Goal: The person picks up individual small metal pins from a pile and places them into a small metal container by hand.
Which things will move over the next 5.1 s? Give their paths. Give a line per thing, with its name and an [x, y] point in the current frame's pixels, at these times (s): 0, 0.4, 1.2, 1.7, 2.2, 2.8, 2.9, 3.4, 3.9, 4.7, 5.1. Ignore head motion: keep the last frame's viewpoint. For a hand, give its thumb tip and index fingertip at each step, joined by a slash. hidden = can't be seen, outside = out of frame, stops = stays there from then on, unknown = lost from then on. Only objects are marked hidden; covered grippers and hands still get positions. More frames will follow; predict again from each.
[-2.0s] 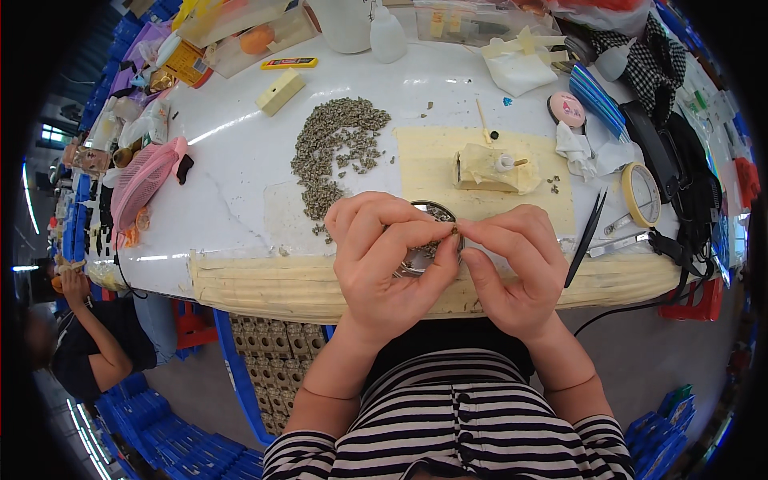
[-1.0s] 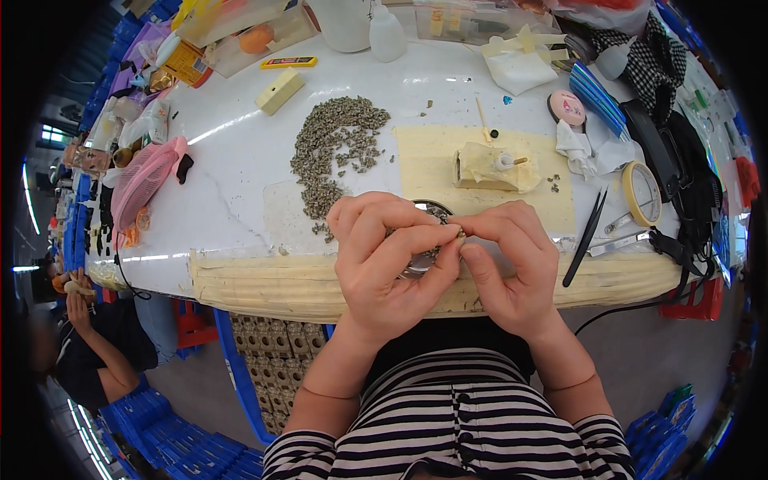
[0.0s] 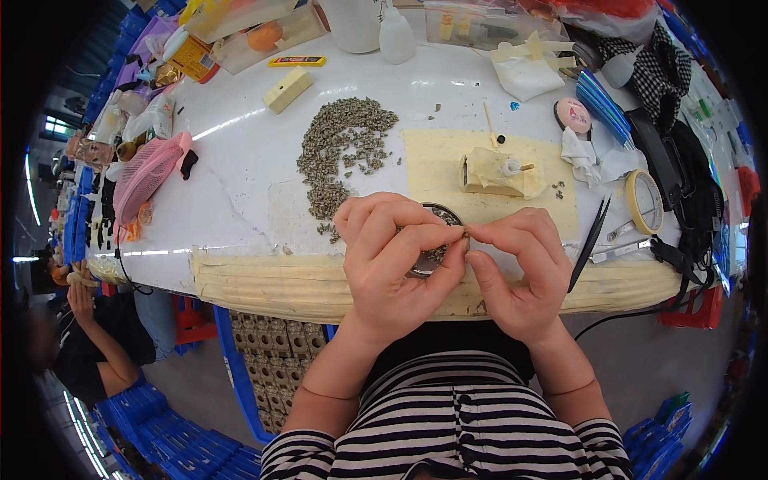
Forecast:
small metal pin piece: [466, 234] [464, 234] [467, 235] [469, 236] [468, 236] [447, 248] [445, 248] [442, 245] [449, 251] [443, 252] [449, 259]
left hand: [456, 242]/[452, 234] [455, 242]/[452, 233] [456, 243]/[454, 235] [456, 245]/[457, 235] [452, 244]/[454, 235] [437, 259]/[437, 249] [435, 258]/[437, 248] [432, 253]/[435, 243] [430, 258]/[435, 249] [430, 260]/[432, 249] [431, 269]/[438, 257]
right hand: [466, 253]/[470, 229] [467, 251]/[470, 225] [469, 253]/[476, 231] [467, 252]/[475, 228] [472, 250]/[478, 225] [459, 258]/[454, 240] [459, 255]/[454, 238] [457, 256]/[451, 241] [455, 256]/[454, 246] [455, 273]/[455, 256] [450, 269]/[452, 251]

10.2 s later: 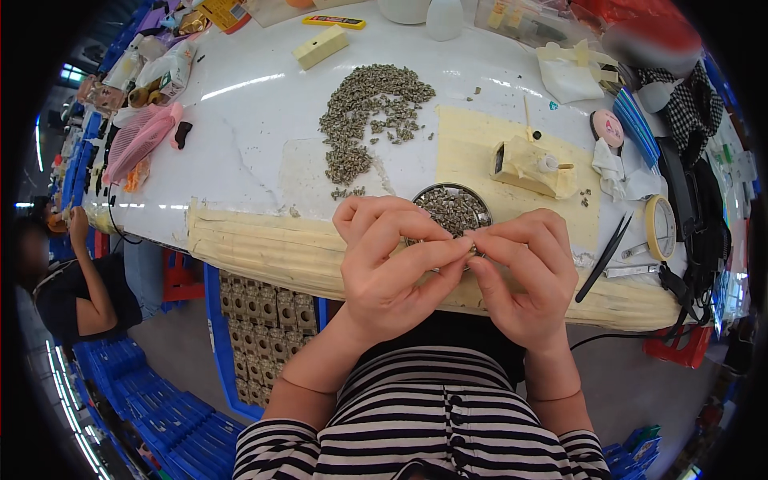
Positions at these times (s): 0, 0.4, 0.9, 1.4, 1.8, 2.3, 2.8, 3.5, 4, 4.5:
small metal pin piece: [473, 248] [473, 249] [469, 241] [468, 240] [470, 242] [474, 239] [495, 216] [495, 222] stops
wooden-handled glue needle: [565, 166] [565, 166] [565, 166] [565, 166] [565, 166] [565, 166] [561, 185] [554, 216] [546, 215] [592, 185]
left hand: [448, 255]/[460, 245] [450, 256]/[460, 246] [448, 249]/[455, 239] [444, 248]/[452, 236] [447, 250]/[459, 239] [452, 247]/[460, 235] [472, 223]/[479, 212] [472, 229]/[480, 218] stops
right hand: [467, 260]/[477, 243] [468, 260]/[480, 242] [474, 255]/[483, 239] [473, 255]/[478, 239] [474, 256]/[479, 240] [514, 233]/[520, 222] [561, 174]/[570, 161] [547, 208]/[555, 209] [541, 209]/[549, 208] [591, 184]/[599, 185]

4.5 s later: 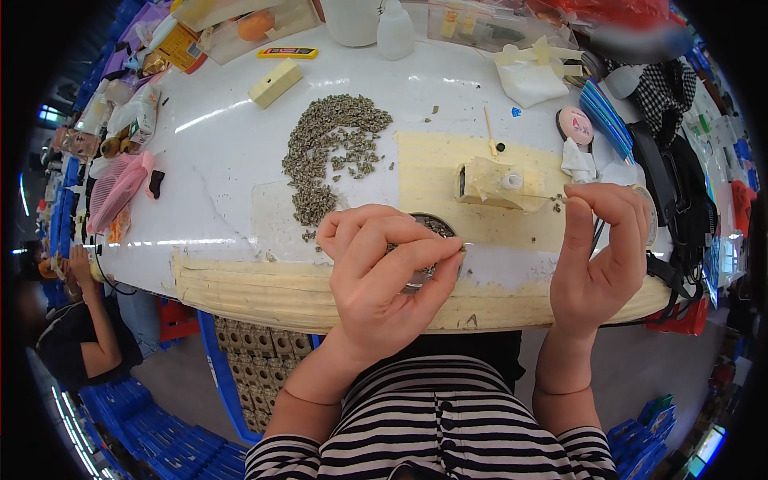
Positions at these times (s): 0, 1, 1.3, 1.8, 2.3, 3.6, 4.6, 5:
small metal pin piece: [463, 247] [472, 265] [472, 264] [460, 254] [479, 278] [473, 253] [482, 275] [478, 260]
wooden-handled glue needle: [559, 199] [529, 181] stops
left hand: [442, 254]/[448, 246] [452, 278]/[462, 261] [449, 273]/[457, 261] [447, 266]/[448, 253] [453, 282]/[463, 274] [447, 266]/[457, 253] [459, 284]/[469, 272] [453, 269]/[460, 261]
right hand: [559, 196]/[567, 196] [470, 269]/[478, 262] [470, 271]/[482, 259] [461, 270]/[467, 247] [483, 269]/[472, 259] [476, 260]/[484, 253] [485, 267]/[475, 267] [476, 264]/[484, 255]

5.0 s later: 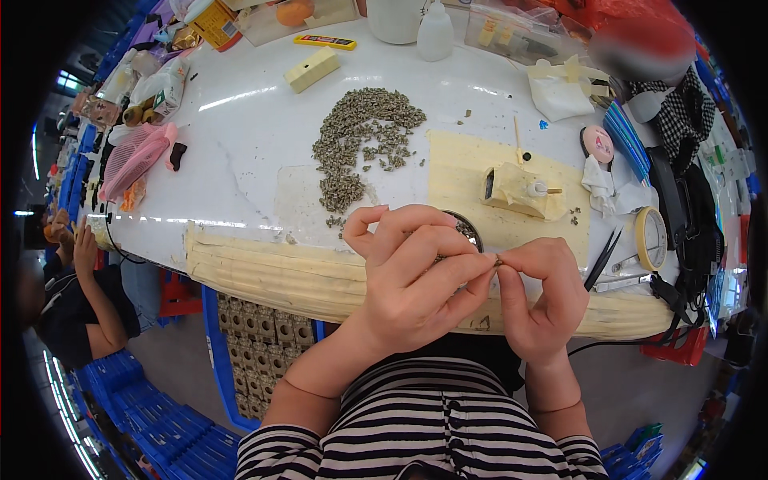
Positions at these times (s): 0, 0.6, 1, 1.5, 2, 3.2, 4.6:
small metal pin piece: [498, 262] [490, 262] [488, 259] [498, 263] [490, 262] [504, 278] [509, 293]
left hand: [473, 269]/[481, 260] [477, 270]/[475, 261] [476, 266]/[472, 260] [474, 269]/[480, 262] [472, 268]/[477, 258] [481, 286]/[495, 274] [480, 294]/[500, 283]
right hand: [495, 266]/[504, 258] [487, 269]/[497, 249] [488, 268]/[494, 251] [492, 270]/[500, 254] [488, 271]/[495, 249] [501, 280]/[506, 273] [508, 283]/[503, 279]

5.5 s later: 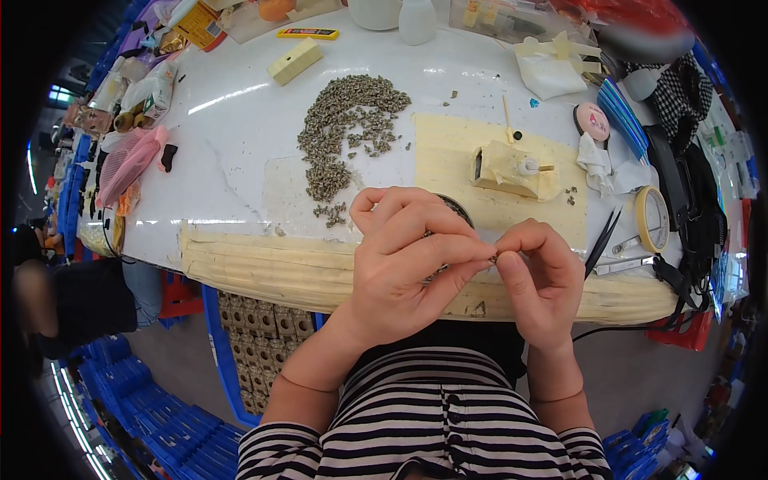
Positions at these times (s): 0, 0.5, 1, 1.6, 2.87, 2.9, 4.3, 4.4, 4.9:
small metal pin piece: [494, 258] [496, 264] [494, 265] [489, 243] [491, 244] [489, 242] [488, 243] [486, 242] [493, 258]
left hand: [474, 263]/[484, 249] [475, 266]/[484, 255] [477, 269]/[479, 256] [467, 251]/[471, 243] [465, 254]/[476, 243] [464, 252]/[474, 240] [464, 252]/[470, 242] [463, 252]/[468, 242] [466, 260]/[478, 253]

